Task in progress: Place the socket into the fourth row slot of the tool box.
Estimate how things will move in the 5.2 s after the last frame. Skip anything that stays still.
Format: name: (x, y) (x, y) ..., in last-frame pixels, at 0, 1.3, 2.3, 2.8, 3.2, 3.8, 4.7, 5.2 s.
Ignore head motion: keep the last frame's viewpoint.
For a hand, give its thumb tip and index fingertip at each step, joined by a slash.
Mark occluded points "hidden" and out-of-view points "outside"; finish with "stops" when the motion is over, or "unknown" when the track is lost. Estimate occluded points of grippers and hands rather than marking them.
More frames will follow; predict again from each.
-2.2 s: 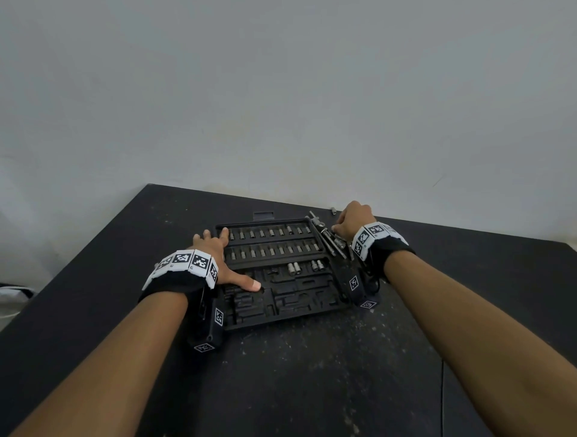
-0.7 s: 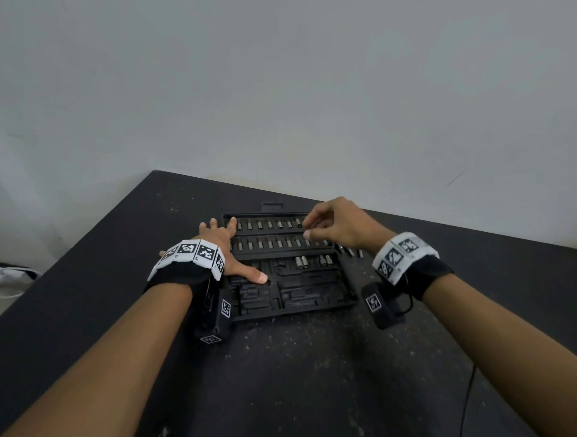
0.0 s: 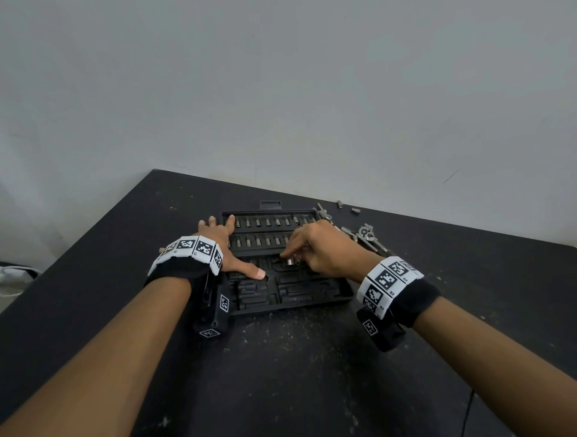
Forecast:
large silver socket: (290, 261) (292, 254) (292, 254) (292, 254) (267, 252) (260, 258) stops
small silver socket: (355, 211) (349, 215) (317, 252) stops
small silver socket: (340, 204) (340, 204) (340, 204) (340, 204) (340, 204) hidden hidden (316, 241)
right hand: (302, 250)/(282, 252) (353, 216)/(353, 214) (302, 240)/(300, 229) (296, 257)/(295, 250) (268, 259)/(270, 248) (310, 216)/(305, 208) (348, 209)/(344, 207) (314, 243)/(313, 242)

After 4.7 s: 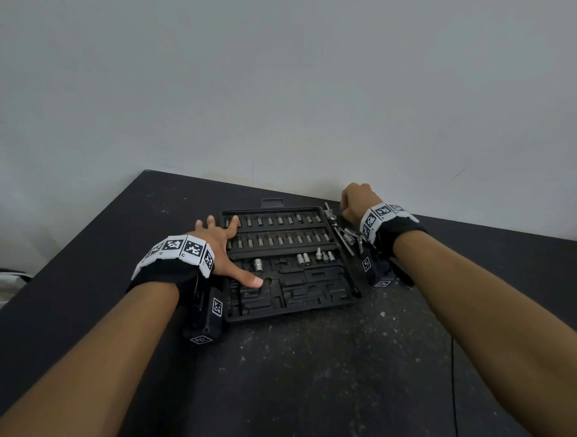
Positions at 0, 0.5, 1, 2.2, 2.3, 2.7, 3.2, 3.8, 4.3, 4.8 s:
small silver socket: hidden (317, 245) (312, 254) stops
tiny silver socket: hidden hidden hidden hidden hidden hidden hidden (367, 239) (338, 249) (336, 253)
right hand: (351, 209)/(346, 207) (315, 248)/(313, 246) (320, 252)/(314, 250) (394, 230)/(386, 223) (392, 236)/(379, 221) (361, 228)/(360, 229) (362, 233)/(361, 231) (367, 237)/(371, 239) (341, 246)/(341, 247) (334, 246)/(336, 248)

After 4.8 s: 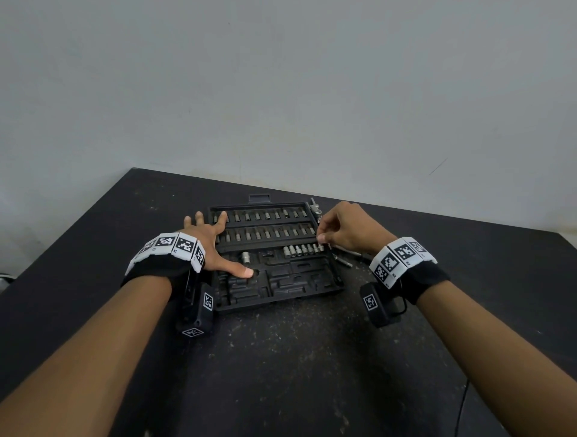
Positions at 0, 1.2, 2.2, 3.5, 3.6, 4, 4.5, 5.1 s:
ratchet wrench: hidden (370, 253) hidden (380, 243) stops
medium silver socket: hidden hidden (352, 240) (281, 255) stops
right hand: (318, 239)/(320, 241) (361, 251)/(365, 252) (352, 241)/(351, 238) (273, 248)/(293, 251) (273, 247)/(292, 249) (276, 240)/(297, 239) (325, 232)/(322, 223) (367, 219)/(353, 219)

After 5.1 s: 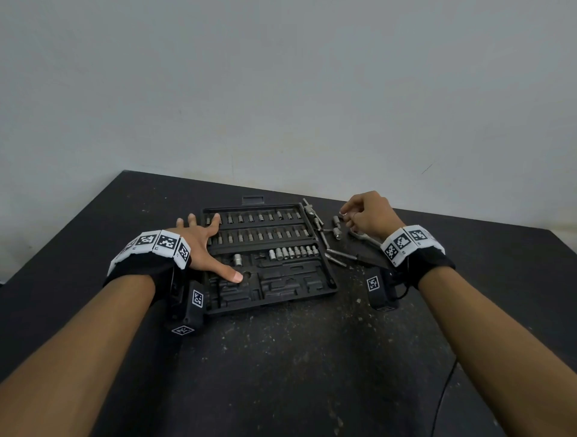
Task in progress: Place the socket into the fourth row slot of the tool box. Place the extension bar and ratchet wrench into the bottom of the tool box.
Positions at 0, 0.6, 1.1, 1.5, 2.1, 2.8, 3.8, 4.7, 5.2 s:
black plastic tool box: (264, 255) (264, 255) (264, 255) (264, 255) (264, 255) (264, 255) (264, 255) (250, 244) (222, 224)
large silver socket: (337, 233) (325, 226) (231, 251) (226, 259) (227, 260) (227, 260) (227, 260) hidden hidden
large silver socket: (342, 216) (342, 216) (342, 216) (342, 216) (342, 216) hidden (247, 258) (230, 250) (230, 250)
left hand: (239, 279)/(219, 215) (238, 279)/(217, 215) (228, 287)/(217, 214) (229, 287)/(218, 214) (230, 286)/(218, 215) (229, 286)/(218, 215) (230, 286)/(219, 215) (239, 286)/(236, 224) (241, 272)/(231, 212)
right hand: (361, 218)/(346, 218) (324, 227)/(329, 225) (229, 257)/(232, 247) (223, 261)/(226, 253) (276, 221)/(256, 214) (347, 222)/(336, 216) (246, 262)/(245, 249) (291, 295)/(276, 224) (349, 191)/(342, 186)

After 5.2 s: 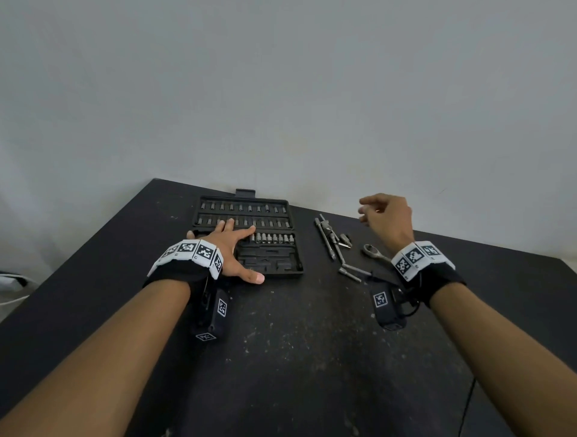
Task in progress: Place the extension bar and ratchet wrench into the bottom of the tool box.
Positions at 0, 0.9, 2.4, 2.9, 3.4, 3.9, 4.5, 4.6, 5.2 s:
black plastic tool box: (246, 235) (265, 260) stops
medium silver socket: hidden (322, 218) (239, 263) (238, 263) (245, 264) (256, 262) stops
left hand: (264, 281)/(254, 224) (257, 274)/(240, 218) (245, 297)/(244, 243) (245, 297)/(244, 245) (245, 298)/(242, 242) (245, 297)/(242, 242) (273, 310)/(268, 247) (272, 310)/(266, 245) (272, 308)/(250, 237)
right hand: (367, 210)/(361, 206) (328, 222)/(329, 222) (255, 261)/(243, 259) (254, 264)/(249, 262) (252, 266)/(252, 265) (287, 248)/(264, 248) (339, 261)/(315, 258) (345, 256)/(318, 254) (332, 228)/(328, 228)

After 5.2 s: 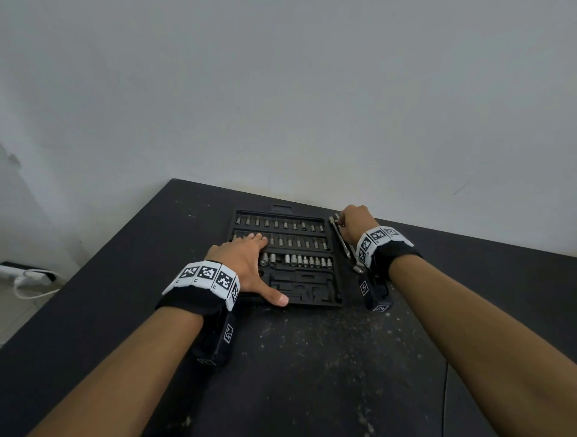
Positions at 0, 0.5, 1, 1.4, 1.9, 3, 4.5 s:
medium silver socket: (338, 222) (294, 231) (284, 262) (277, 256) (281, 254) (281, 254) hidden
silver bit socket: (359, 238) (359, 238) (359, 238) (359, 238) hidden (361, 237) (272, 244)
left hand: (288, 303)/(266, 234) (288, 302)/(266, 232) (288, 301)/(264, 235) (287, 301)/(263, 236) (287, 302)/(263, 237) (295, 286)/(263, 229) (260, 303)/(248, 239)
right hand: (347, 226)/(343, 226) (302, 233)/(299, 231) (295, 262)/(284, 254) (271, 257)/(276, 249) (310, 226)/(299, 223) (361, 236)/(366, 239) (277, 245)/(275, 248)

